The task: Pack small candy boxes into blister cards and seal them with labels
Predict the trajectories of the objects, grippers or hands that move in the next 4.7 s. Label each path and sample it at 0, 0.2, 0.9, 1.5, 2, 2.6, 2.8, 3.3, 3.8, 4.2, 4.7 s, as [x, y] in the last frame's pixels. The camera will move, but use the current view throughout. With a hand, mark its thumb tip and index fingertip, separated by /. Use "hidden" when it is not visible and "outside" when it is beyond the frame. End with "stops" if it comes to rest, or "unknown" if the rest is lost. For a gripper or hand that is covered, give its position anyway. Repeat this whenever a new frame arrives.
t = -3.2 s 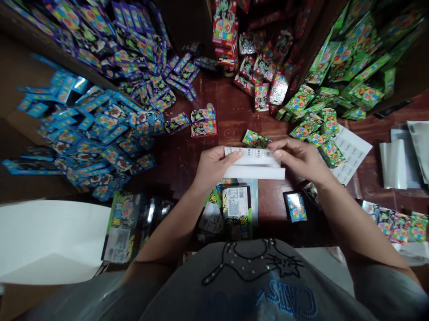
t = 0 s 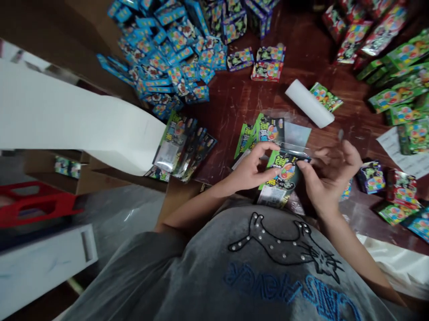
green and black card in clear sleeve: [280, 177] [276, 178] [280, 183] [279, 184] [280, 186] [244, 143] [181, 115] [173, 135] [165, 135] stops
green and black card in clear sleeve: [269, 131] [269, 131] [269, 131] [269, 131] [269, 131] [269, 131] [269, 131] [269, 131] [265, 155] [271, 179] [287, 158]
left hand: [281, 172]/[278, 151] [273, 156]/[272, 153] [282, 156]/[280, 157] [281, 165]/[277, 162] [284, 165]/[283, 162] [204, 152]/[169, 126] [206, 166]/[176, 144] [191, 162]/[177, 144] [202, 156]/[183, 135] [284, 175]/[283, 164] [279, 154]/[270, 139]
right hand: [295, 166]/[343, 140] [294, 166]/[330, 133] [300, 161]/[329, 118] [299, 177]/[311, 138] [294, 169]/[296, 163] [258, 107]/[256, 103] [197, 85]/[194, 80] [195, 119]/[197, 114] [261, 145]/[271, 125] [290, 165]/[304, 164] [289, 152]/[284, 156]

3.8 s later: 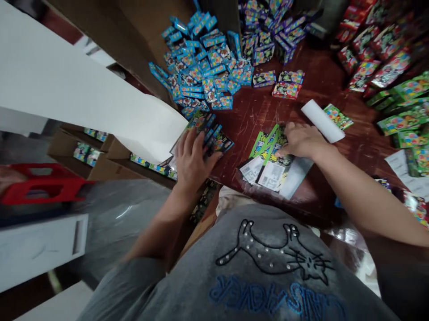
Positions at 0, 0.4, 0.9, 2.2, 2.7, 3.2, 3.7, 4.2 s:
green and black card in clear sleeve: [278, 160] [291, 174] [302, 161] [300, 169] [305, 173] [311, 170] [322, 172] [313, 174]
blue candy box: [349, 193] [349, 193] [349, 193] [330, 177] [328, 186] hidden hidden hidden
purple candy box: [379, 191] [379, 191] [379, 191] [340, 186] [339, 193] [337, 186] hidden hidden
red candy box: [410, 202] [410, 202] [410, 202] [410, 202] [410, 202] [410, 202] [410, 202] [339, 195]
left hand: [221, 153]/[207, 132] [299, 174]/[297, 168] [293, 158]/[285, 146] [290, 186]/[308, 164] [291, 191]/[314, 169] [295, 190]/[318, 165] [300, 189]/[325, 165] [296, 193]/[320, 168]
right hand: [274, 152]/[285, 135] [308, 163]/[318, 167] [303, 158]/[296, 163] [318, 191]/[334, 166] [332, 213]/[341, 175] [331, 204]/[338, 175] [342, 205]/[374, 173] [338, 212]/[335, 181]

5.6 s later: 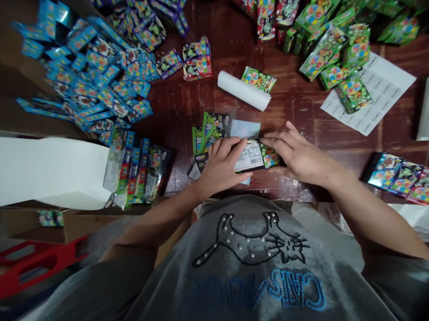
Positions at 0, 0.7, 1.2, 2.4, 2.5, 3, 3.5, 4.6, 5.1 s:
curled white label sheet: [244, 91] [244, 91] [244, 91] [244, 91] [244, 91] [244, 91] [244, 91] [236, 93] [234, 100]
green and black card in clear sleeve: [238, 158] [239, 151] [237, 157] [212, 162] [212, 163] [207, 162] [210, 159] [213, 154] [213, 154]
green candy box: [270, 155] [269, 112] [260, 96] hidden hidden hidden hidden hidden hidden
left hand: [246, 170]/[247, 141] [244, 142]/[236, 119] [237, 136]/[238, 127] [202, 135]/[206, 139] [202, 134]/[204, 133] [203, 138]/[205, 138] [207, 131]/[209, 136] [225, 97]/[225, 109] [224, 90]/[223, 98]
right hand: [268, 167]/[257, 141] [259, 132]/[262, 106] [257, 121]/[255, 115] [225, 144]/[227, 138] [224, 143]/[225, 137] [214, 137]/[222, 137] [220, 139]/[223, 135] [240, 96]/[243, 75] [240, 82]/[243, 88]

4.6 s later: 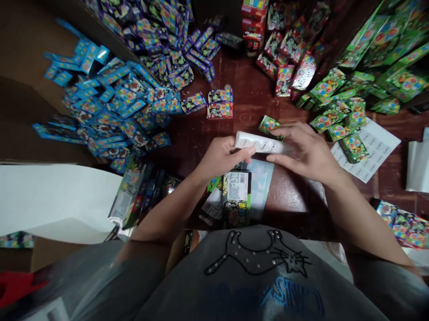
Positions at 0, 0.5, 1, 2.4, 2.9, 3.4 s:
green and black card in clear sleeve: [237, 198] [237, 198] [237, 198] [243, 181] [249, 224] [245, 236]
left hand: [254, 150]/[250, 157] [253, 144]/[249, 146] [244, 158]/[236, 144] [210, 191]/[193, 164] [245, 210]/[238, 186] [240, 205]/[238, 195]
right hand: [271, 157]/[273, 137] [273, 146]/[272, 147] [273, 147]/[281, 121] [278, 196]/[310, 161] [264, 206]/[295, 169] [261, 209]/[283, 171]

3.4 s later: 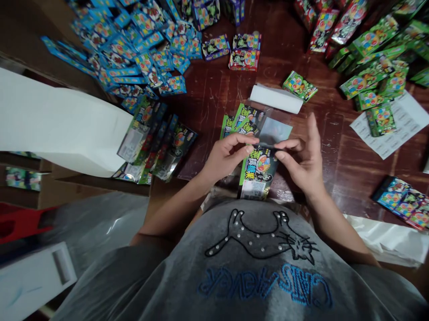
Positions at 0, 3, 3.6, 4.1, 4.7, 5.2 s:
green and black card in clear sleeve: [259, 172] [125, 112] stops
green and black card in clear sleeve: [245, 123] [238, 141] [245, 134] [251, 141] [274, 140] [282, 133]
left hand: [255, 148]/[254, 142] [205, 162]/[184, 141] [245, 158]/[232, 126] [247, 145]/[246, 143] [268, 138]/[265, 140] [289, 140]/[283, 136]
right hand: [277, 156]/[310, 113] [231, 151]/[241, 125] [259, 161]/[263, 135] [258, 141]/[264, 133] [288, 142]/[298, 137] [321, 123]/[315, 117]

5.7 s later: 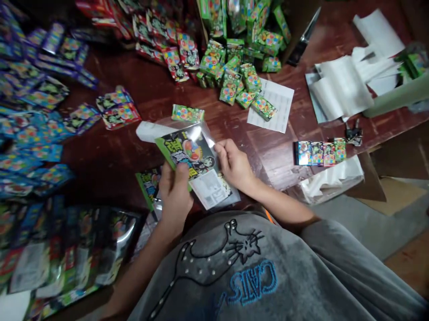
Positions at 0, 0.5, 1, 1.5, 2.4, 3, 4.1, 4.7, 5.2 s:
green and black card in clear sleeve: [194, 166] [195, 168] [195, 177] [194, 178] [188, 173] [198, 184] [206, 186] [205, 187] [202, 189]
blue candy box: [304, 152] [304, 152] [304, 152] [304, 152] [304, 152] [265, 155] [253, 165] [244, 160] [228, 182]
purple candy box: [316, 153] [316, 153] [316, 153] [316, 153] [316, 153] [279, 160] [266, 173] [275, 163] [275, 163]
red candy box: [328, 153] [328, 153] [328, 153] [328, 153] [328, 152] hidden hidden [258, 167] [243, 178]
right hand: [214, 147]/[213, 151] [198, 167]/[201, 161] [187, 155]/[201, 158] [182, 155]/[205, 166] [317, 172]/[315, 144] [271, 170]/[269, 156] [263, 180]/[268, 149] [243, 176]/[242, 149] [239, 202]/[227, 166]

